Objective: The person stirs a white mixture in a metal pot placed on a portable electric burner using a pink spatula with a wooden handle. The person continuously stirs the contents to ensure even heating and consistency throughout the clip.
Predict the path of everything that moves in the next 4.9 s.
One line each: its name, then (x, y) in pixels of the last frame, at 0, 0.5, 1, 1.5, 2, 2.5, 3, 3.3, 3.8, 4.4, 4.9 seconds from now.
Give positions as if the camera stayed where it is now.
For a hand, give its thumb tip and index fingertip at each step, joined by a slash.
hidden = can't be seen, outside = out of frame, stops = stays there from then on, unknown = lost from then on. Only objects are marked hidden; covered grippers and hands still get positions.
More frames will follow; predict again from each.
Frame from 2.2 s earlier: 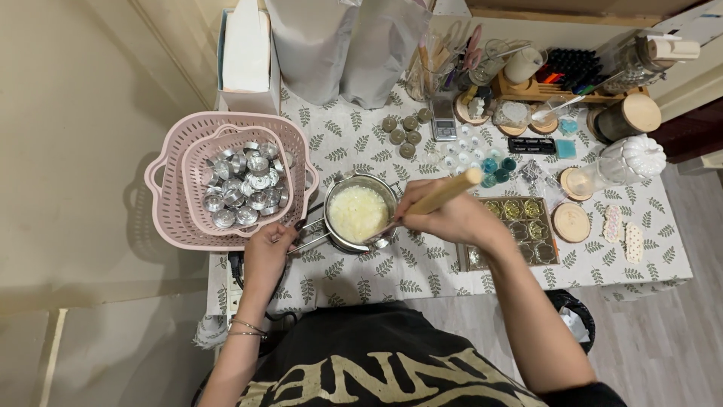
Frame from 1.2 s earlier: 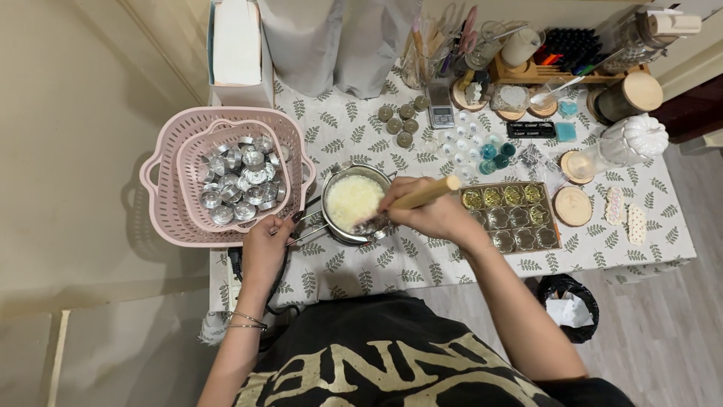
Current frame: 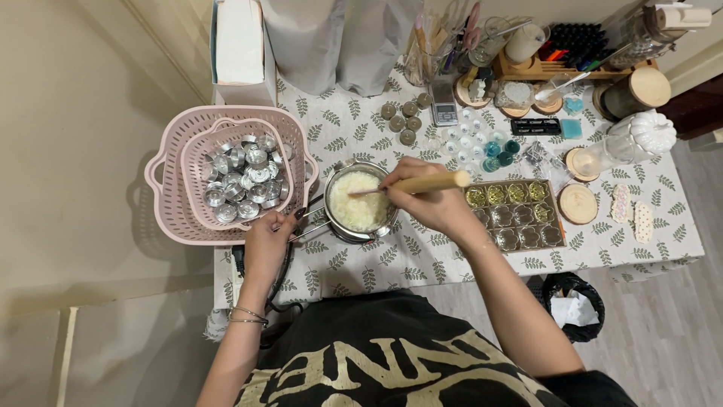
pink spatula with wooden handle: (407, 185) (416, 186) (422, 204) (423, 191) (411, 211) (428, 192) (403, 207) (417, 192) (406, 201) (429, 190) (417, 193)
right hand: (392, 196)/(385, 191) (395, 186)/(395, 185) (401, 208)/(396, 208) (406, 189)/(405, 193) (388, 206)/(387, 209) (410, 188)/(409, 195) (379, 204)/(380, 210) (396, 190)/(393, 192) (386, 197)/(386, 201) (408, 183)/(406, 190) (398, 193)/(396, 194)

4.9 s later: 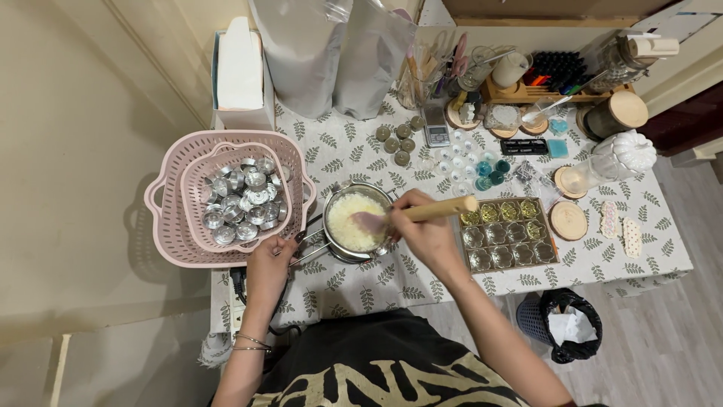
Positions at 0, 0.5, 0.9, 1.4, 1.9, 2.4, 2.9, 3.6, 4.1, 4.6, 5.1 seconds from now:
pink spatula with wooden handle: (412, 214) (405, 225) (405, 226) (396, 228) (412, 220) (399, 231) (390, 238) (391, 249) (388, 259) (415, 223) (427, 206)
left hand: (294, 241)/(293, 253) (293, 241)/(290, 256) (292, 242)/(290, 255) (294, 242)/(291, 256) (294, 242)/(292, 255) (295, 242)/(293, 256) (299, 245)/(302, 256) (309, 250)/(320, 263) (311, 254)/(332, 278) (315, 244)/(319, 255) (311, 241)/(315, 253)
right hand: (394, 214)/(392, 215) (388, 223)/(386, 219) (391, 227)/(385, 220) (381, 232)/(374, 227) (398, 219)/(388, 213) (382, 235)/(375, 227) (376, 235)/(379, 236) (378, 235)/(377, 228) (373, 246)/(373, 244) (393, 215)/(397, 218) (408, 206)/(403, 208)

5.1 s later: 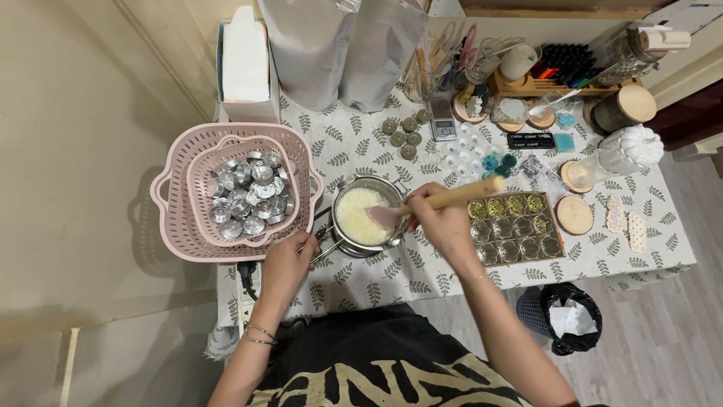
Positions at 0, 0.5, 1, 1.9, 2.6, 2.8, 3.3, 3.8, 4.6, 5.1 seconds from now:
pink spatula with wooden handle: (433, 201) (403, 168) (379, 181) (404, 179) (412, 209) (413, 204) (421, 207) (450, 206) (429, 212) (421, 225)
right hand: (414, 201)/(409, 203) (386, 186)/(389, 188) (364, 199)/(370, 200) (388, 189)/(388, 193) (389, 210)/(386, 212) (396, 204)/(394, 205) (397, 201)/(396, 205) (429, 198)/(425, 203) (407, 207)/(407, 210) (403, 221)/(399, 226)

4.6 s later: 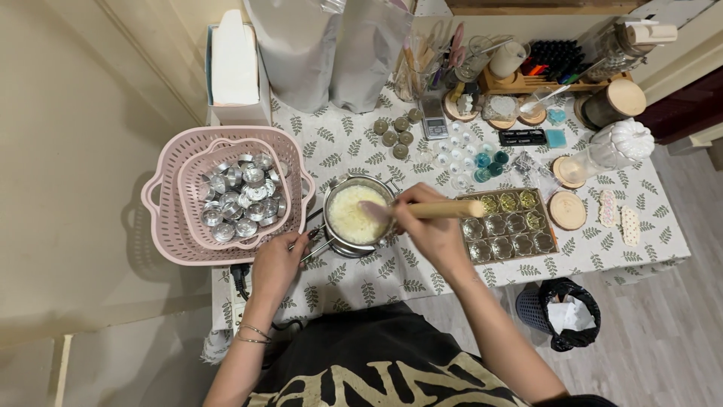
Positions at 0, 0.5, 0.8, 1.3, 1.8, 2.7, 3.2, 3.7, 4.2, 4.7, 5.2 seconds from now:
pink spatula with wooden handle: (419, 210) (411, 224) (416, 208) (420, 210) (416, 209) (403, 208) (403, 212) (398, 207) (399, 202) (407, 202) (407, 207)
right hand: (396, 206)/(397, 209) (393, 220)/(390, 225) (397, 207)/(397, 209) (401, 213)/(398, 215) (397, 202)/(392, 207) (386, 216)/(384, 217) (387, 220)/(385, 219) (380, 208)/(382, 211) (382, 208)/(380, 208) (389, 204)/(387, 206) (388, 202)/(389, 211)

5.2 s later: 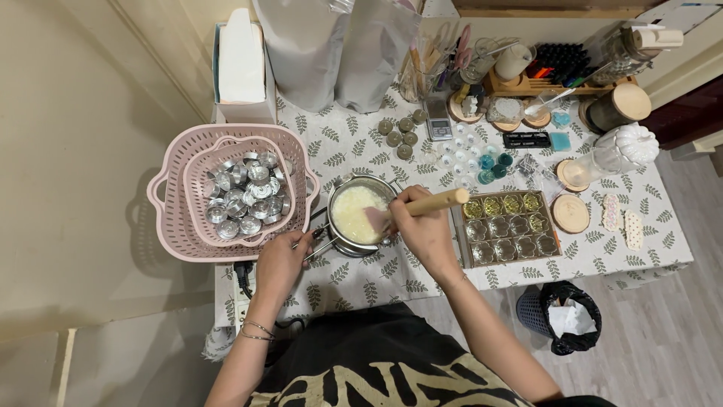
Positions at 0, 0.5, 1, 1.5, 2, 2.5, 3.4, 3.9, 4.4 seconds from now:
pink spatula with wooden handle: (415, 208) (413, 207) (418, 211) (408, 213) (410, 206) (419, 193) (431, 210) (418, 196) (418, 216)
right hand: (396, 203)/(396, 212) (395, 204)/(394, 209) (402, 208)/(397, 209) (391, 221)/(382, 220) (394, 209)/(387, 213) (401, 197)/(396, 203) (411, 213)/(403, 219) (404, 196)/(395, 202) (400, 219)/(394, 223)

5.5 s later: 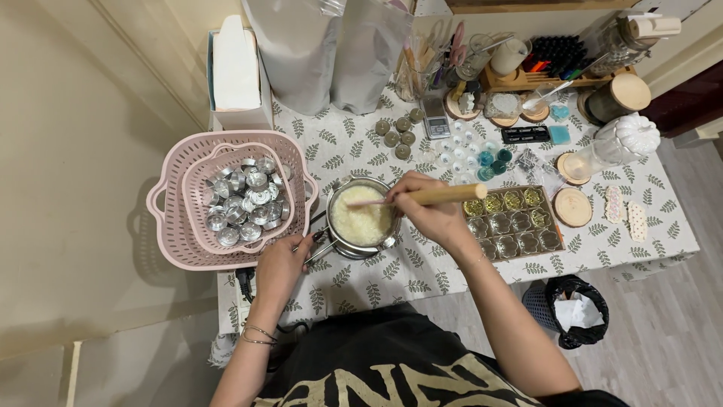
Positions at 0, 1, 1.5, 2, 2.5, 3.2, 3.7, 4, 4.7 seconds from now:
pink spatula with wooden handle: (415, 198) (409, 197) (411, 218) (412, 212) (403, 219) (417, 202) (412, 205) (414, 206) (412, 217)
right hand: (400, 196)/(392, 204) (394, 198)/(390, 203) (393, 220)/(388, 225) (395, 208)/(389, 215) (386, 222)/(385, 225) (395, 204)/(393, 211) (397, 203)/(391, 208) (399, 210)/(395, 214) (397, 214)/(394, 222)

